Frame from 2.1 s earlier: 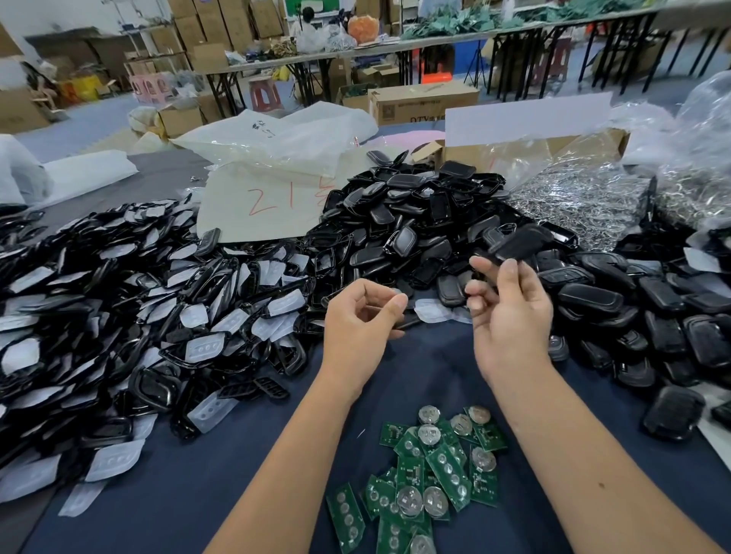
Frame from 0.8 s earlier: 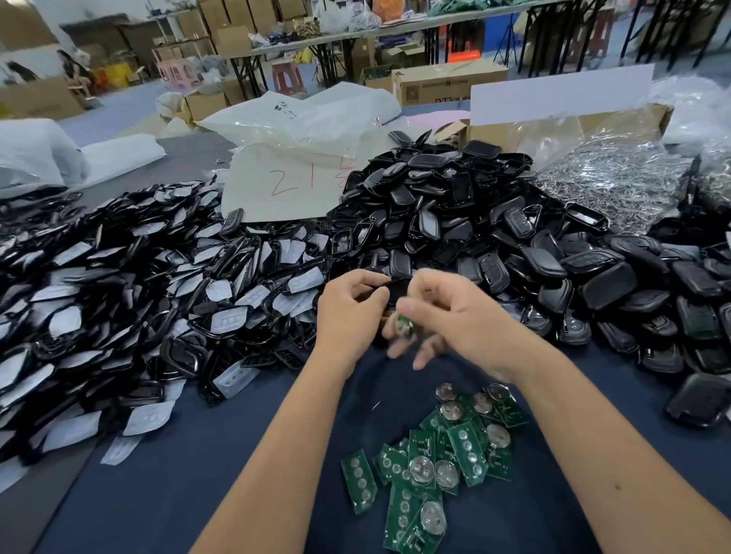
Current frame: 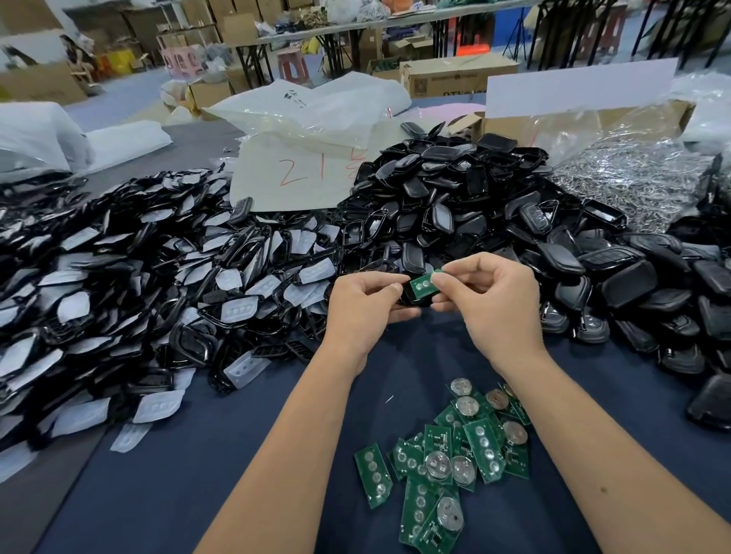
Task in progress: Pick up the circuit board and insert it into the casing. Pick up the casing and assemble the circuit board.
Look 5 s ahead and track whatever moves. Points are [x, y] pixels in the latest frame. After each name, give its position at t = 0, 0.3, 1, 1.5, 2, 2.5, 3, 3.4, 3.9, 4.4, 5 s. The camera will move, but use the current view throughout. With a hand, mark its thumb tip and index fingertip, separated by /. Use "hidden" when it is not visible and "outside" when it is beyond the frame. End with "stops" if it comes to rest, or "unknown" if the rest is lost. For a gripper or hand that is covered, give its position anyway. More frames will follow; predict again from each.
black key fob casing: [411, 295] [411, 295] [417, 296] [418, 290] [417, 292] [425, 294] [415, 321] [415, 317] [347, 296] [415, 318] [415, 318]
green circuit board: [424, 286] [422, 291] [422, 294] [422, 288] [419, 294] [424, 298] [414, 323] stops
left hand: [395, 288]/[411, 283] [398, 290]/[414, 283] [413, 296]/[412, 287] [408, 293]/[410, 283] [411, 295]/[411, 284] [410, 300]/[409, 290] [418, 301]/[409, 290] [413, 311]/[409, 299] [272, 243]/[278, 246] [180, 290]/[196, 265] [359, 248]/[349, 239]
right hand: [435, 276]/[444, 276] [431, 281]/[438, 280] [432, 288]/[435, 289] [423, 293]/[429, 281] [427, 290]/[433, 289] [423, 294]/[446, 283] [414, 317]/[435, 322] [411, 322]/[434, 321] [333, 279]/[346, 281] [225, 260]/[222, 264] [382, 224]/[369, 231]

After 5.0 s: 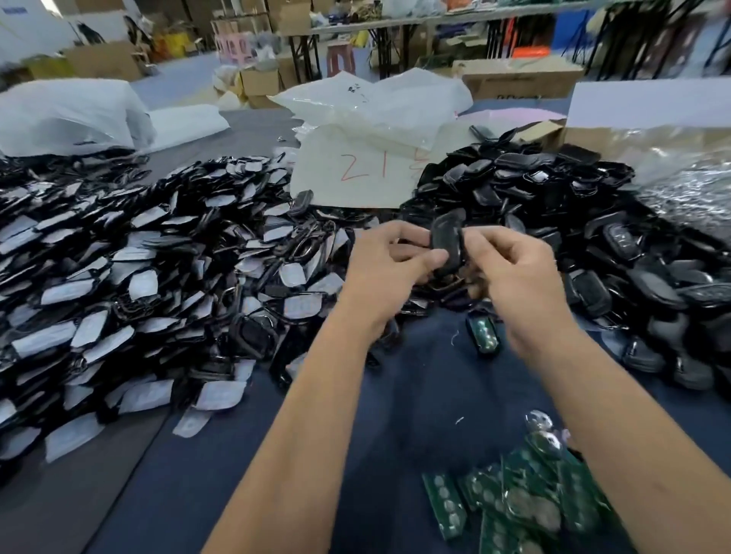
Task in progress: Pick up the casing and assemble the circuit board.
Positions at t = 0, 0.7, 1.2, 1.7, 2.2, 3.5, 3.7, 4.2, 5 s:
black key fob casing: [482, 334] [482, 334] [482, 334] [482, 334] [486, 299] [484, 298] [492, 299] [523, 304] [529, 315]
green circuit board: [483, 334] [483, 334] [483, 334] [483, 334] [490, 306] [481, 298] [489, 298] hidden hidden
black casing cover with button pad: [447, 241] [552, 289] [537, 285] [549, 291] [546, 294] [524, 305] [524, 308] [538, 300] [539, 311]
left hand: [440, 256]/[432, 246] [528, 299]/[535, 297] [512, 292]/[502, 298] [509, 304]/[489, 295] [488, 285]/[487, 290] [485, 306]/[475, 302] [492, 311]/[489, 300] [507, 308]/[517, 289] [504, 333]/[517, 310]
right hand: [469, 234]/[454, 240] [552, 295]/[543, 268] [543, 284]/[543, 270] [547, 281]/[542, 273] [553, 289]/[528, 273] [524, 299]/[511, 291] [517, 303]/[512, 293] [522, 300]/[525, 293] [516, 323]/[524, 303]

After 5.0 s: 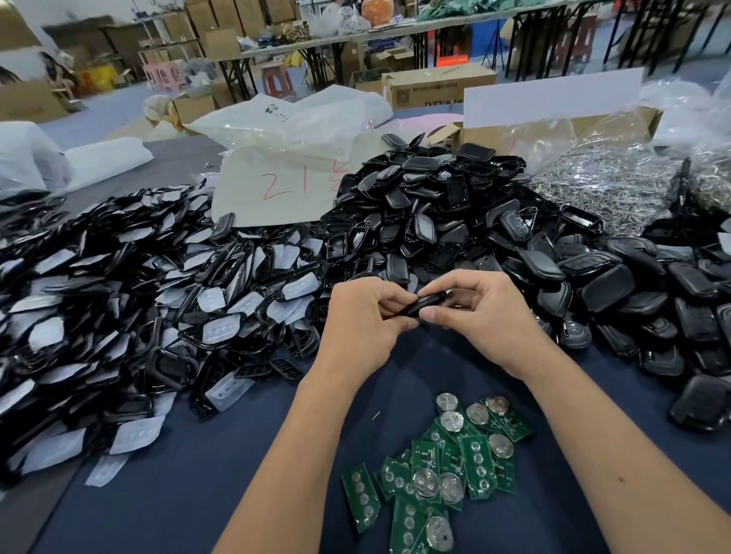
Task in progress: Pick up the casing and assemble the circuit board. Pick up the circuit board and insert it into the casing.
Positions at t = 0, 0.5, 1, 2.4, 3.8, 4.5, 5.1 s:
black key fob casing: [425, 305] [422, 310] [414, 282] hidden [597, 311] stops
black casing cover with button pad: [427, 300] [423, 306] [412, 278] hidden [597, 311] stops
black key fob casing: hidden hidden hidden hidden [416, 292] [377, 291] [414, 304]
green circuit board: hidden hidden hidden hidden [473, 417] [407, 309] [432, 281]
left hand: [414, 325]/[419, 302] [420, 323]/[421, 298] [420, 299]/[410, 286] [436, 240]/[430, 219] [389, 289]/[413, 270] [376, 281]/[391, 276] [397, 293]/[391, 300]
right hand: [420, 314]/[420, 295] [420, 319]/[428, 309] [441, 267]/[434, 291] [513, 238]/[492, 234] [458, 427]/[431, 399] [417, 315]/[415, 309] [433, 289]/[433, 268]

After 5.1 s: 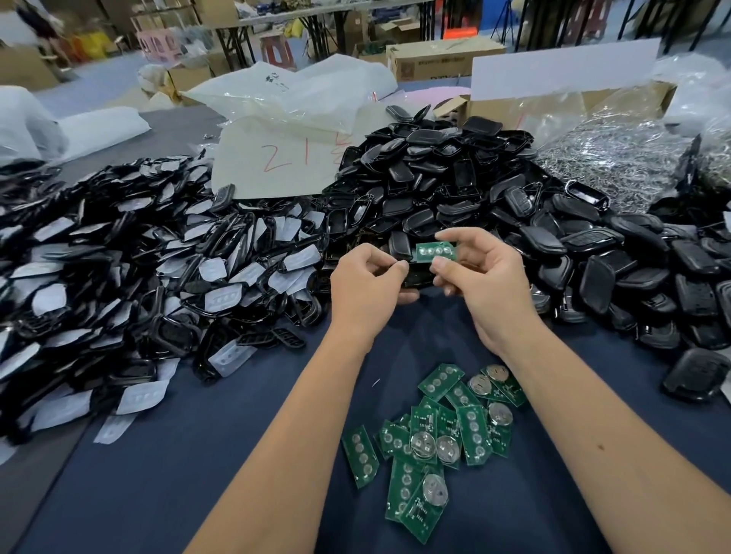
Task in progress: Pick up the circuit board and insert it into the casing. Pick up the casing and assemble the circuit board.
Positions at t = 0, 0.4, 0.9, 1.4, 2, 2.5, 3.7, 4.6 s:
black key fob casing: [416, 276] [409, 276] [408, 280] [416, 274] [414, 301] hidden [406, 299] [406, 299]
green circuit board: [434, 252] [425, 263] [416, 273] [417, 282] [414, 302] hidden [406, 298] [406, 298]
black casing cover with button pad: hidden hidden hidden hidden hidden hidden [378, 220] [425, 241]
left hand: [399, 265]/[392, 273] [393, 273]/[397, 274] [392, 276]/[397, 279] [406, 280]/[397, 277] [330, 234]/[338, 239] [176, 234]/[187, 220] [381, 240]/[376, 240] [415, 258]/[416, 256]
right hand: [435, 262]/[436, 240] [435, 259]/[437, 259] [427, 269]/[428, 269] [417, 269]/[445, 268] [390, 285]/[421, 287] [207, 219]/[208, 210] [388, 221]/[381, 219] [435, 245]/[441, 227]

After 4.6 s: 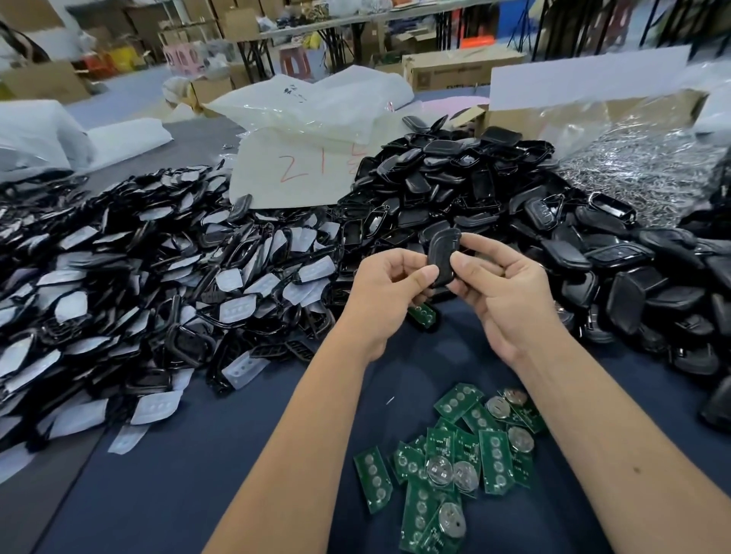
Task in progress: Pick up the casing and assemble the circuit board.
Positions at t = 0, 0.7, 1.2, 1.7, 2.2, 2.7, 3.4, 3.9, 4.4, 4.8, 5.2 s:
black key fob casing: [423, 314] [428, 308] [433, 297] [406, 277] [413, 276] [433, 278] [445, 284] [445, 280] [445, 281] [438, 288] [443, 271]
green circuit board: [423, 313] [428, 308] [433, 297] [405, 277] [413, 276] hidden hidden hidden hidden hidden hidden
black casing cover with button pad: [442, 255] [464, 267] [461, 259] [442, 278] [443, 277] [440, 278] [447, 280] [446, 277] [446, 277] [439, 284] [443, 268]
left hand: [431, 272]/[433, 270] [428, 312]/[408, 295] [432, 305]/[418, 300] [411, 278]/[417, 284] [416, 278]/[419, 288] [431, 273]/[433, 282] [432, 292]/[444, 284] [437, 290]/[433, 278] [427, 292]/[427, 282] [427, 300]/[430, 284] [425, 270]/[432, 269]
right hand: [453, 259]/[459, 241] [473, 256]/[458, 255] [473, 252]/[455, 247] [454, 271]/[435, 263] [454, 270]/[437, 264] [445, 270]/[440, 270] [457, 266]/[446, 250] [460, 273]/[453, 264] [449, 286]/[447, 268] [442, 299]/[445, 278] [442, 282]/[436, 245]

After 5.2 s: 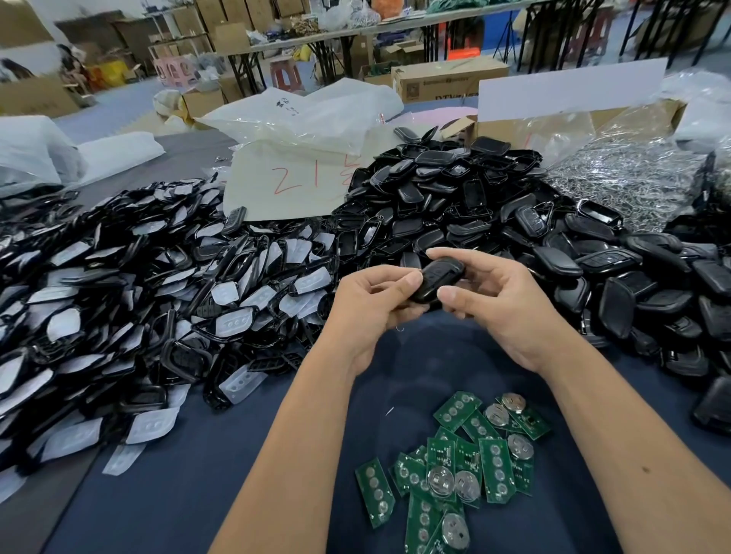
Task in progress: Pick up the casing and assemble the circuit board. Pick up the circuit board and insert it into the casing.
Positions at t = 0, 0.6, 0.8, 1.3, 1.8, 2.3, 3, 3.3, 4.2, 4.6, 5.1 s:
black key fob casing: [437, 280] [442, 280] [442, 281] [439, 289] [436, 284] [432, 293] [424, 279] [425, 279] hidden hidden hidden
black casing cover with button pad: [437, 278] [442, 278] [442, 279] [439, 287] [436, 280] [432, 291] [424, 276] [425, 277] hidden hidden hidden
green circuit board: [457, 410] [457, 410] [457, 410] [457, 410] [457, 410] [457, 410] [457, 410] [457, 410] [457, 410] [457, 410] [428, 374]
left hand: [420, 279]/[427, 278] [440, 300]/[431, 277] [442, 306]/[435, 280] [419, 283]/[428, 283] [427, 287]/[425, 271] [427, 309]/[424, 289] [438, 297]/[424, 281] [436, 298]/[425, 284] [438, 261]/[444, 259] [423, 259]/[427, 241] [424, 263]/[421, 267]
right hand: [437, 292]/[431, 255] [447, 290]/[437, 262] [446, 294]/[438, 264] [445, 301]/[432, 264] [447, 292]/[444, 271] [431, 302]/[430, 286] [440, 272]/[442, 288] [440, 272]/[450, 293] [526, 247]/[520, 251] [428, 346]/[439, 347] [430, 384]/[438, 369]

